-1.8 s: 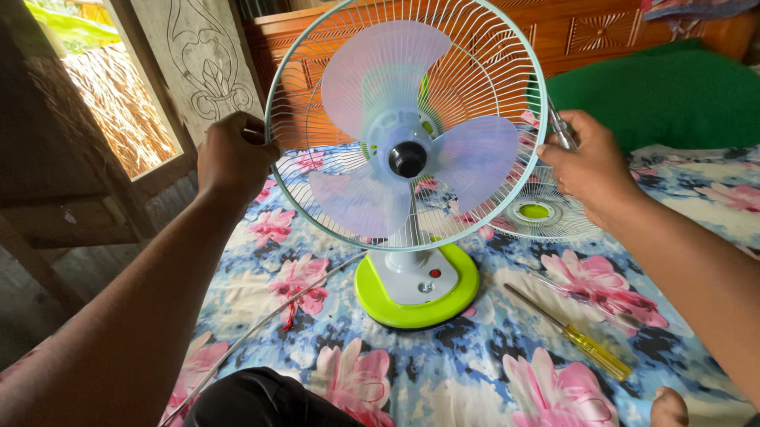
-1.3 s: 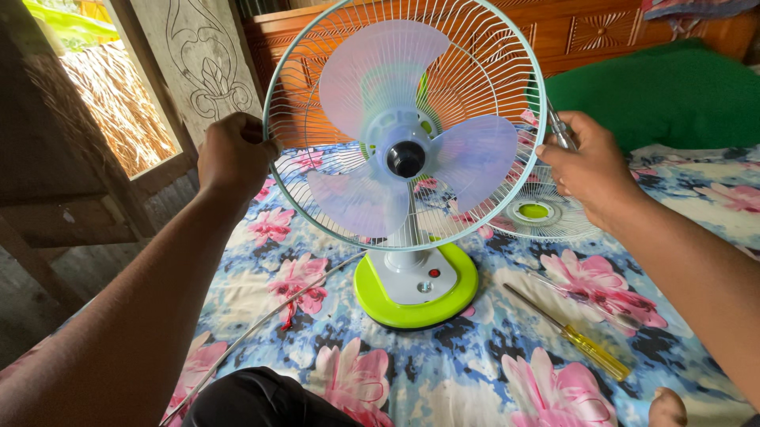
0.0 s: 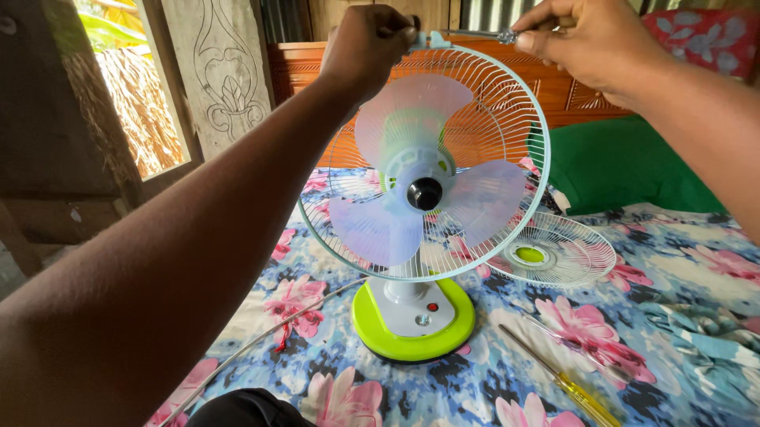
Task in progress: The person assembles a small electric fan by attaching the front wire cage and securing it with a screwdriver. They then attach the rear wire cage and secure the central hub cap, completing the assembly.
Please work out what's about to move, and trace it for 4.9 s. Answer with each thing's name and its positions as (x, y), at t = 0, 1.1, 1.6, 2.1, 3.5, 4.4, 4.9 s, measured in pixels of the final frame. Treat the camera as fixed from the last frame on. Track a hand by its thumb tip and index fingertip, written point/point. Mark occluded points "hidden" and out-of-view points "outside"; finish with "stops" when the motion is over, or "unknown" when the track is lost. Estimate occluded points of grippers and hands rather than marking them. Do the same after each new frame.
slim clear-handled screwdriver: (506, 37) (502, 34) (497, 42) (498, 43) (500, 33) (558, 120) (561, 130)
left hand: (414, 31)/(408, 29) (412, 39)/(407, 35) (411, 39)/(407, 37) (411, 40)/(406, 36) (409, 42)/(409, 43) (310, 192)/(301, 181) (310, 205)/(304, 200)
right hand: (524, 47)/(522, 34) (518, 44)/(515, 31) (516, 54)/(514, 39) (510, 26)/(523, 44) (510, 39)/(505, 46) (538, 138)/(545, 127) (541, 151)/(550, 133)

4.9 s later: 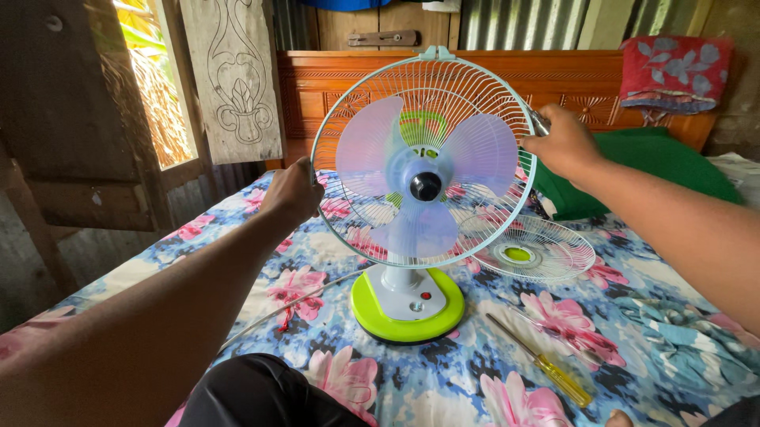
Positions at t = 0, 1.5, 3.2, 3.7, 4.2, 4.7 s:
white wire fan cage with green cap: (517, 254) (517, 254) hidden (517, 318) (463, 332) (449, 336)
slim clear-handled screwdriver: (538, 122) (517, 340) (502, 342) hidden hidden hidden
left hand: (320, 186)/(314, 182) (364, 270)/(360, 274) (417, 322)/(412, 320) (391, 235)/(401, 243) (360, 261)/(363, 273) (328, 273)/(346, 287)
right hand: (524, 144)/(532, 128) (512, 352)/(523, 355) unknown

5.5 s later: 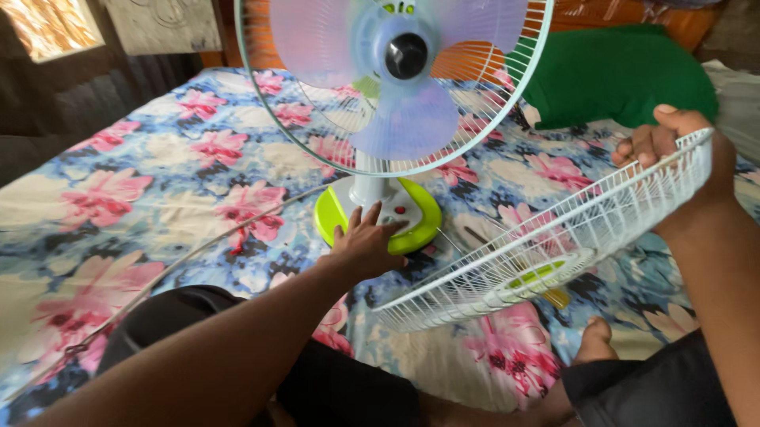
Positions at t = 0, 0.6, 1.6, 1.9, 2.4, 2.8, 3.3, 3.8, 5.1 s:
table fan with green base: (404, 69) (372, 108) (356, 67) stops
white wire fan cage with green cap: (537, 270) (488, 252) (381, 274) (383, 268) (378, 255) (395, 255) (388, 253) (404, 251) (413, 259)
slim clear-handled screwdriver: hidden hidden hidden hidden (507, 238) (435, 269) (428, 275) (453, 261) (474, 269)
left hand: (396, 267)/(398, 223) (382, 235)/(400, 206) (330, 230)/(306, 207) (298, 242)/(297, 248) (297, 212)/(305, 219) (318, 210)/(325, 202) (316, 205)/(323, 205) (345, 207)/(358, 195) (346, 193)/(411, 216)
right hand: (664, 115)/(684, 160) (621, 130)/(627, 175) (477, 231)/(468, 234) (490, 263)/(492, 245) (511, 248)/(515, 252) (430, 283)/(432, 276) (427, 285)/(427, 293) (446, 270)/(447, 270) (468, 267)/(461, 272)

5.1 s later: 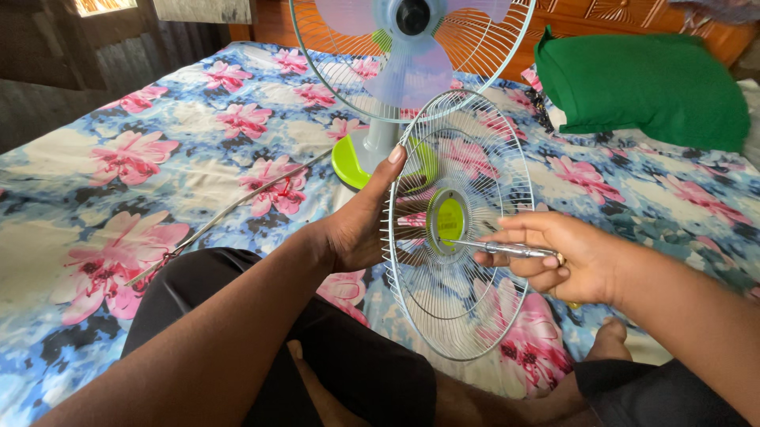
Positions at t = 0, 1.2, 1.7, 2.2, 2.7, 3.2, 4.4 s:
slim clear-handled screwdriver: (501, 248) (497, 252) (493, 252) (512, 267) (484, 231) (476, 232) (486, 226)
left hand: (395, 147)/(448, 184) (394, 151)/(445, 185) (399, 151)/(448, 182) (401, 151)/(450, 187) (403, 154)/(454, 192) (412, 155)/(463, 192) (407, 153)/(457, 191)
right hand: (497, 242)/(488, 249) (487, 263)/(481, 243) (489, 263)/(495, 252) (481, 247)/(483, 267) (469, 244)/(474, 254) (453, 244)/(458, 254) (475, 242)/(474, 236)

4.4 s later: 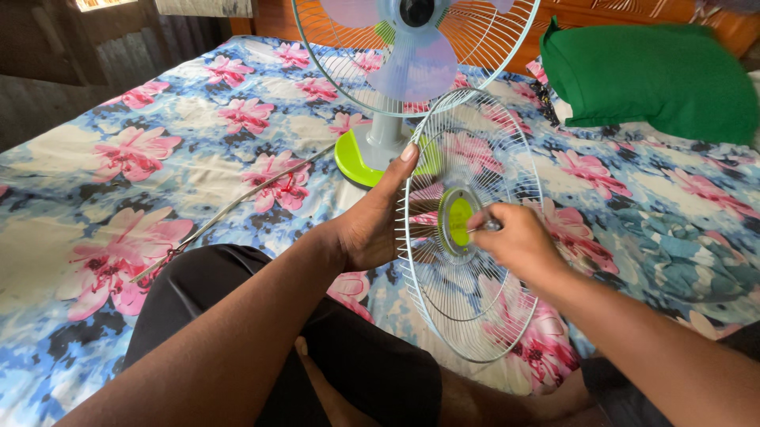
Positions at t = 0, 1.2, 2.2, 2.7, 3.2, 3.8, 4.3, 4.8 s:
white wire fan cage with green cap: (458, 222) (412, 210) (428, 227) (438, 213) (443, 209) stops
slim clear-handled screwdriver: (489, 221) (542, 247) (481, 211) (494, 187) (503, 194) (508, 190) (537, 205) (535, 201)
left hand: (409, 147)/(460, 186) (349, 121)/(389, 149) (383, 133)/(415, 151) (393, 137)/(420, 145) (408, 144)/(437, 139) (415, 144)/(448, 134) (421, 152)/(455, 134) (421, 147)/(455, 133)
right hand: (477, 237)/(477, 231) (532, 230)/(527, 227) (486, 221)/(471, 209) (496, 189)/(486, 195) (501, 202)/(487, 205) (512, 203)/(503, 206) (514, 193)/(502, 207) (527, 194)/(502, 206)

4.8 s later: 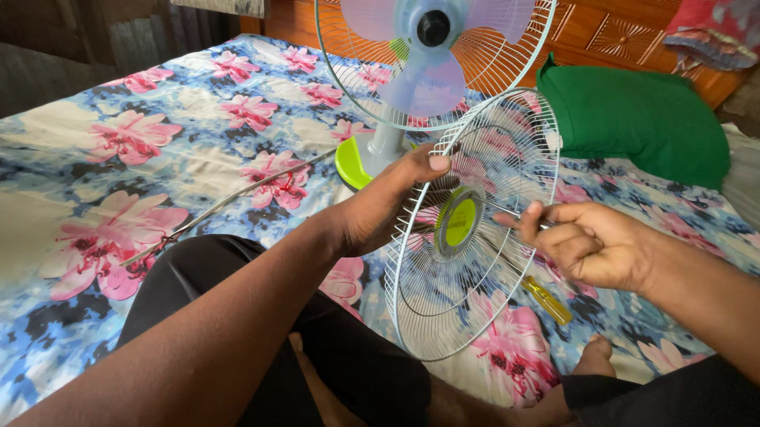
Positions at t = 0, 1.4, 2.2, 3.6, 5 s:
white wire fan cage with green cap: (460, 222) (473, 222) (476, 228) (463, 222) (424, 209)
slim clear-handled screwdriver: (536, 222) (560, 243) (568, 245) (548, 249) (477, 245)
left hand: (444, 160)/(471, 150) (454, 169)/(477, 158) (463, 174)/(487, 170) (429, 159)/(453, 167) (421, 156)/(441, 180)
right hand: (530, 214)/(504, 223) (531, 224)/(521, 247) (530, 230)/(532, 237) (509, 213)/(514, 220) (483, 256)/(474, 247)

